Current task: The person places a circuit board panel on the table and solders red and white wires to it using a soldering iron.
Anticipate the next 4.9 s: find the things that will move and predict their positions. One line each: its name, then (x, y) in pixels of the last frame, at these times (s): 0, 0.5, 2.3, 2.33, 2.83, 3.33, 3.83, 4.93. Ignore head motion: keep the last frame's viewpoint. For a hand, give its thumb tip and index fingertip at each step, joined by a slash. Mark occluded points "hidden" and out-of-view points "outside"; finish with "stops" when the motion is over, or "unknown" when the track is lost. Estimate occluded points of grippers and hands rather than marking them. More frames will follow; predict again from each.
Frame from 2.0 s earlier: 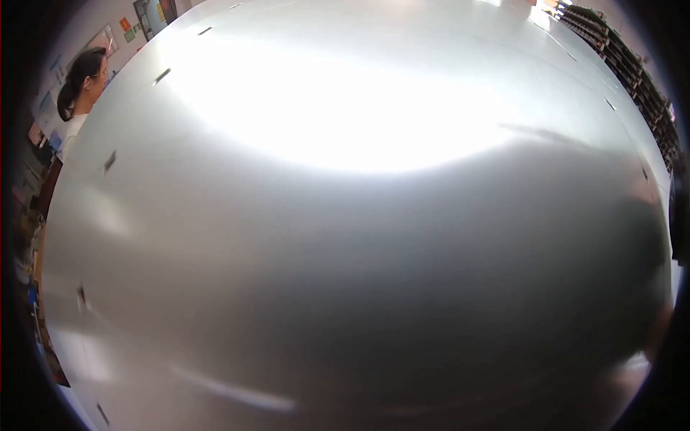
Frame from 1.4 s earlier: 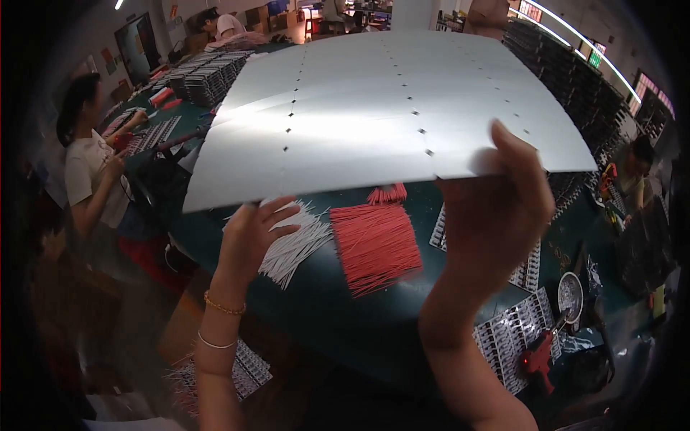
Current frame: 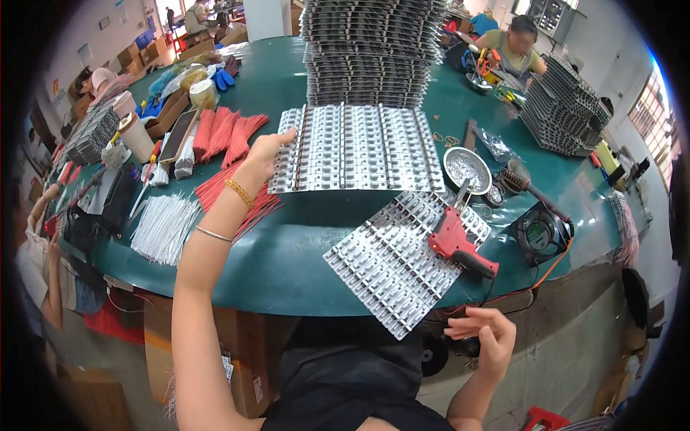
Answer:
red soldering iron gun: (455, 234) (455, 234) (527, 261) (525, 258) (509, 243) (495, 246) (498, 245) (503, 247)
left hand: (294, 129)/(298, 136) (264, 115)/(256, 109) (324, 253)/(324, 232) (320, 239)/(323, 222) (347, 278)/(351, 268) (356, 324)/(365, 299) (358, 319)/(364, 290) (241, 181)/(242, 179)
right hand: (480, 330)/(470, 308) (446, 315)/(451, 302) (518, 286)/(510, 263) (516, 283)/(506, 259) (500, 265)/(485, 244) (500, 262)/(488, 243) (505, 261)/(494, 241) (498, 264)/(486, 245)

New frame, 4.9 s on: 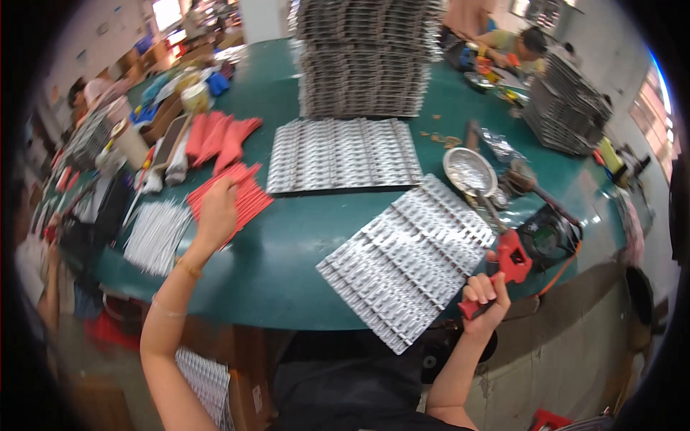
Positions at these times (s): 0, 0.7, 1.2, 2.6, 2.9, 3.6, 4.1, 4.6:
red soldering iron gun: (511, 256) (515, 258) (525, 260) (424, 328) (430, 335) (427, 347) (427, 345) (430, 355)
small bunch of red wires: (232, 183) (228, 225) (259, 268) (293, 287) (295, 291) (296, 290) (287, 278) (298, 294)
left hand: (234, 186)/(236, 184) (214, 202)/(223, 200) (278, 249)/(271, 244) (312, 277)/(305, 274) (317, 281)/(310, 278) (317, 280)/(309, 278) (299, 272)/(295, 265) (320, 284)/(313, 283)
right hand: (505, 274)/(493, 254) (512, 274)/(500, 252) (520, 273)/(506, 261) (405, 362)/(398, 343) (411, 371)/(405, 348) (401, 380)/(400, 356) (405, 379)/(403, 343) (411, 389)/(406, 349)

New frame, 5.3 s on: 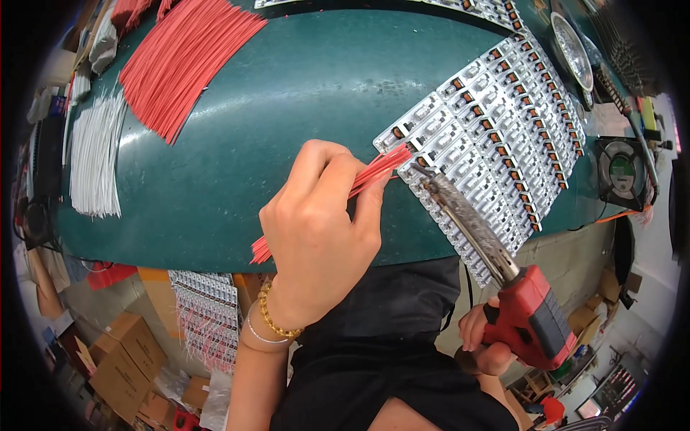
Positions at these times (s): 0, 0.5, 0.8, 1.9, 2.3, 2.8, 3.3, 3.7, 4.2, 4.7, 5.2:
red soldering iron gun: (528, 307) (532, 304) (534, 312) (525, 311) (525, 315) (529, 318) (531, 321) (517, 319) (521, 323) (518, 322) (532, 320)
small bunch of red wires: (334, 200) (338, 208) (346, 211) (348, 216) (354, 222) (356, 222) (358, 234) (361, 230) (361, 230) (361, 230) (297, 242)
left hand: (372, 175)/(357, 176) (380, 182)/(368, 180) (380, 195)/(371, 192) (377, 198)/(371, 197) (394, 205)/(381, 201) (391, 205)/(379, 202) (392, 220)/(387, 214) (400, 216)/(393, 213) (400, 217)/(392, 213) (399, 216)/(391, 213) (322, 212)/(322, 206)
right hand: (501, 366)/(483, 288) (508, 359)/(488, 280) (515, 364)/(495, 286) (501, 365)/(485, 284) (507, 364)/(490, 288) (491, 368)/(490, 298) (510, 368)/(496, 290) (494, 362)/(475, 347) (496, 372)/(489, 305) (499, 370)/(484, 315) (514, 365)/(498, 294)

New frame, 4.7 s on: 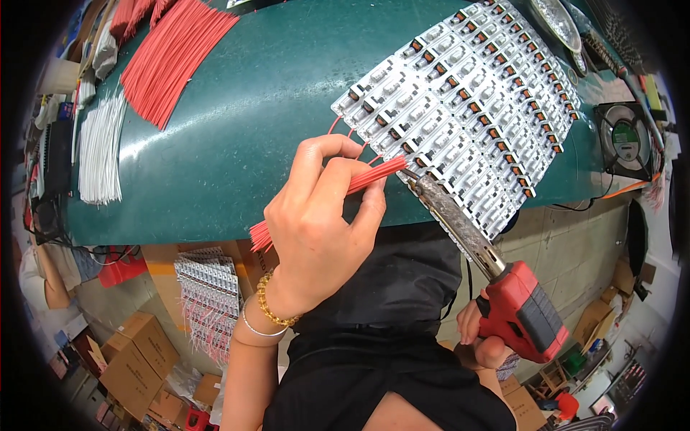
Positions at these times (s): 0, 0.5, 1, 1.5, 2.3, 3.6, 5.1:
red soldering iron gun: (517, 303) (533, 300) (531, 307) (521, 309) (532, 312) (533, 325) (525, 327)
small bunch of red wires: (331, 198) (254, 199) (344, 212) (346, 214) (346, 222) (358, 226) (370, 236)
left hand: (372, 184)/(360, 179) (275, 169)/(277, 166) (373, 197)/(363, 195) (369, 200)/(362, 196) (374, 206)/(369, 203) (386, 208)/(380, 211) (395, 223)/(389, 223)
right hand: (495, 358)/(480, 296) (511, 352)/(494, 272) (510, 361)/(493, 283) (498, 357)/(479, 336) (514, 365)/(497, 284) (513, 369)/(499, 296) (506, 369)/(495, 321)

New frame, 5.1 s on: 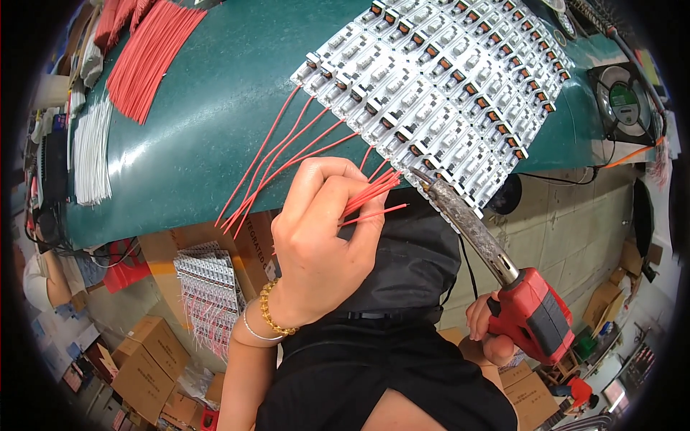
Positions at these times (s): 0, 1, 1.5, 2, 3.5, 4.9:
red soldering iron gun: (528, 308) (536, 317) (543, 315) (546, 313) (525, 325) (615, 233)
small bunch of red wires: (343, 209) (356, 216) (361, 229) (370, 230) (371, 228) (305, 241)
left hand: (370, 195)/(361, 194) (384, 205)/(382, 201) (379, 210)/(390, 194) (394, 231)/(404, 215) (395, 220)/(397, 211) (331, 229)/(317, 232)
right hand: (508, 357)/(495, 303) (509, 368)/(506, 308) (520, 359)/(505, 285) (527, 359)/(513, 285) (508, 364)/(493, 329) (600, 282)/(585, 204)

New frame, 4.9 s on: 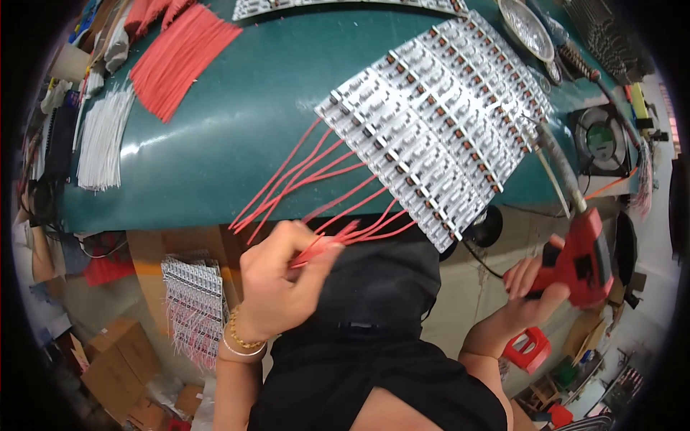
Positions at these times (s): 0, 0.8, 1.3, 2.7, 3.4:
red soldering iron gun: (582, 253) (504, 337) (512, 340) (521, 345) (512, 351)
small bunch of red wires: (307, 253) (367, 263) (371, 263) (372, 292) (383, 285)
left hand: (331, 245)/(319, 246) (398, 244)/(387, 247) (403, 243)/(390, 246) (403, 265)/(406, 255) (412, 264)/(408, 261)
right hand: (568, 295)/(555, 231) (484, 380)/(477, 342) (494, 382)/(487, 338) (508, 381)/(498, 316) (481, 389)/(485, 352)

